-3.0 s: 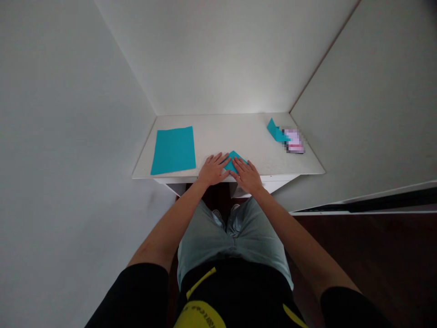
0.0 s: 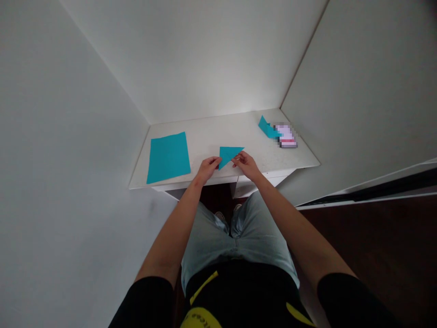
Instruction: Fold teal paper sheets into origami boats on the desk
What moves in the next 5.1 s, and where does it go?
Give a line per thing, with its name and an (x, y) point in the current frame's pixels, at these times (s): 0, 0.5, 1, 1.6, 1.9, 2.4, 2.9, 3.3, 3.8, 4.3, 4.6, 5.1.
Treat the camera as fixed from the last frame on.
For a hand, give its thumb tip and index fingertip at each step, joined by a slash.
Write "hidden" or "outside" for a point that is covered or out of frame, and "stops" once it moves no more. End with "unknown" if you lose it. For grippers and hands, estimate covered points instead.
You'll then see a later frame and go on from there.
teal origami paper: (229, 155) (232, 158) (230, 162) (225, 162) (225, 165) (226, 165) (227, 155) (226, 159) (225, 158) (223, 163) stops
left hand: (223, 158)/(222, 162) (227, 163)/(226, 163) (231, 169)/(226, 157) (220, 160)/(223, 158) (226, 168)/(221, 158) (221, 156)/(222, 159) (207, 150)/(207, 154) (223, 160)/(216, 156) (205, 157)/(203, 153) (230, 177)/(225, 163) (221, 173)/(218, 161) (213, 167)/(211, 159)
right hand: (231, 160)/(234, 158) (230, 162)/(231, 158) (230, 166)/(227, 161) (232, 160)/(228, 159) (228, 163)/(228, 159) (229, 156)/(233, 160) (244, 148)/(246, 151) (235, 153)/(239, 154) (231, 157)/(236, 151) (227, 163)/(227, 152) (235, 167)/(234, 156) (240, 162)/(236, 156)

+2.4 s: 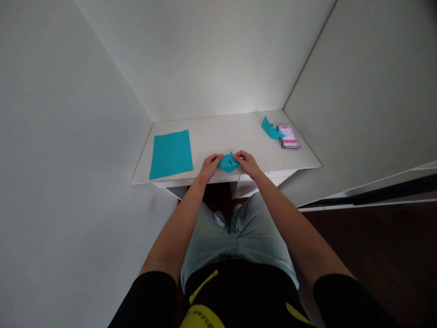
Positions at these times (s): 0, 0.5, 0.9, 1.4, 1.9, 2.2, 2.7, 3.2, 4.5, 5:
teal origami paper: (229, 163) (230, 153) (229, 157) (227, 157) (226, 161) (228, 161) (228, 161) (257, 142) (270, 138) (270, 138)
teal origami paper: (171, 154) (171, 154) (171, 154) (171, 154) (171, 154) (171, 154) (171, 154) (171, 154) (173, 155) (208, 160)
left hand: (224, 154)/(224, 157) (210, 148)/(210, 153) (226, 158)/(219, 154) (208, 155)/(206, 151) (232, 175)/(228, 162) (223, 171)/(220, 160) (215, 165)/(214, 157) (218, 169)/(212, 154) (193, 176)/(186, 165) (200, 168)/(199, 170)
right hand: (232, 155)/(235, 159) (246, 148)/(249, 151) (238, 152)/(242, 153) (234, 155)/(238, 150) (229, 162)/(230, 150) (237, 166)/(236, 156) (242, 161)/(238, 155) (267, 146)/(267, 146) unknown

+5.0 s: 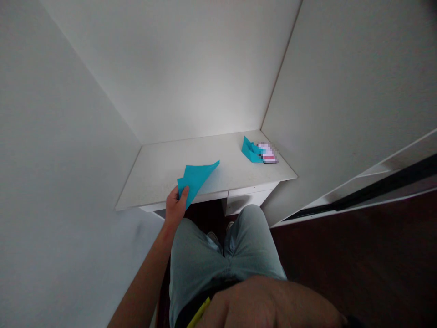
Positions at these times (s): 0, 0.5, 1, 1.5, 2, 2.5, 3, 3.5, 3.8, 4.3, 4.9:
teal origami paper: (196, 179) (197, 172) (209, 189) (221, 167) (220, 175) (218, 174) (215, 184) (214, 177) (214, 175) (214, 176) (214, 180)
left hand: (188, 187)/(188, 189) (168, 185)/(170, 182) (194, 208)/(194, 206) (173, 179)/(176, 172) (203, 173)/(199, 171) (206, 181)/(199, 167) (198, 181)/(204, 172) (204, 179)/(204, 172) (208, 181)/(205, 169) stops

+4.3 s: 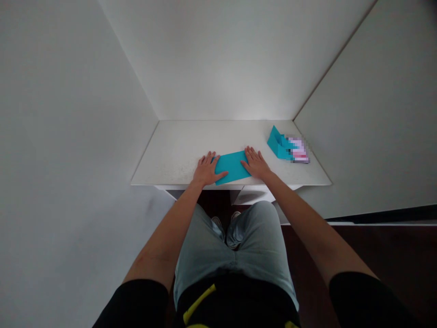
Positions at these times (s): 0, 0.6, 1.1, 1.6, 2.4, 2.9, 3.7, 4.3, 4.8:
left hand: (227, 171)/(219, 156) (227, 174)/(220, 158) (234, 184)/(231, 169) (232, 179)/(233, 179) (243, 188)/(242, 192) (233, 172)/(235, 167) (236, 174)/(232, 160) stops
right hand: (241, 161)/(244, 149) (240, 169)/(247, 152) (242, 166)/(243, 157) (263, 155)/(258, 151) (245, 165)/(247, 161) (248, 161)/(251, 158) (251, 156)/(251, 149) (249, 156)/(248, 158) (243, 151)/(247, 154)

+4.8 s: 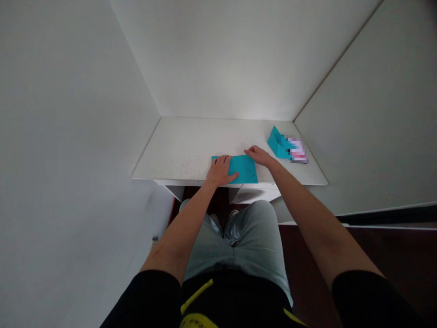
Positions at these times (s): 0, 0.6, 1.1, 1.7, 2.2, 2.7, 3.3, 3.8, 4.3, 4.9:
left hand: (237, 173)/(232, 158) (241, 174)/(238, 160) (241, 178)/(237, 160) (236, 170)/(235, 158) (221, 162)/(214, 157) (237, 171)/(234, 167) (244, 186)/(235, 167) (230, 186)/(222, 169) (226, 184)/(223, 173) (222, 174)/(220, 167)
right hand: (244, 150)/(247, 153) (241, 170)/(235, 169) (242, 173)/(238, 167) (245, 170)/(239, 167) (238, 168)/(234, 161) (239, 167)/(235, 162) (234, 163)/(230, 158) (232, 164)/(230, 158) (234, 176)/(233, 168) (241, 172)/(238, 169)

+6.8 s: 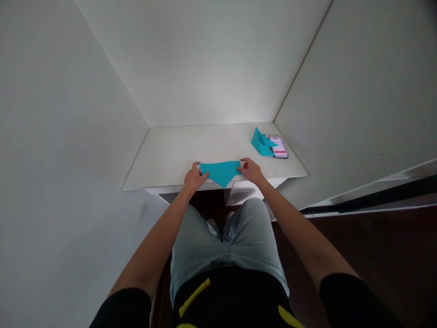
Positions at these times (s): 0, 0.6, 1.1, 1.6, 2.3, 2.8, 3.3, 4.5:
left hand: (207, 173)/(201, 164) (209, 177)/(206, 169) (212, 177)/(212, 171) (214, 172)/(212, 162) (211, 167)/(211, 167) (215, 179)/(209, 165) (213, 177)/(212, 174) (212, 174)/(209, 167)
right hand: (239, 167)/(240, 161) (215, 177)/(211, 172) (212, 178)/(210, 172) (235, 181)/(233, 176) (235, 169)/(237, 165) (237, 173)/(238, 168) (239, 175)/(235, 174) (239, 170)/(239, 168)

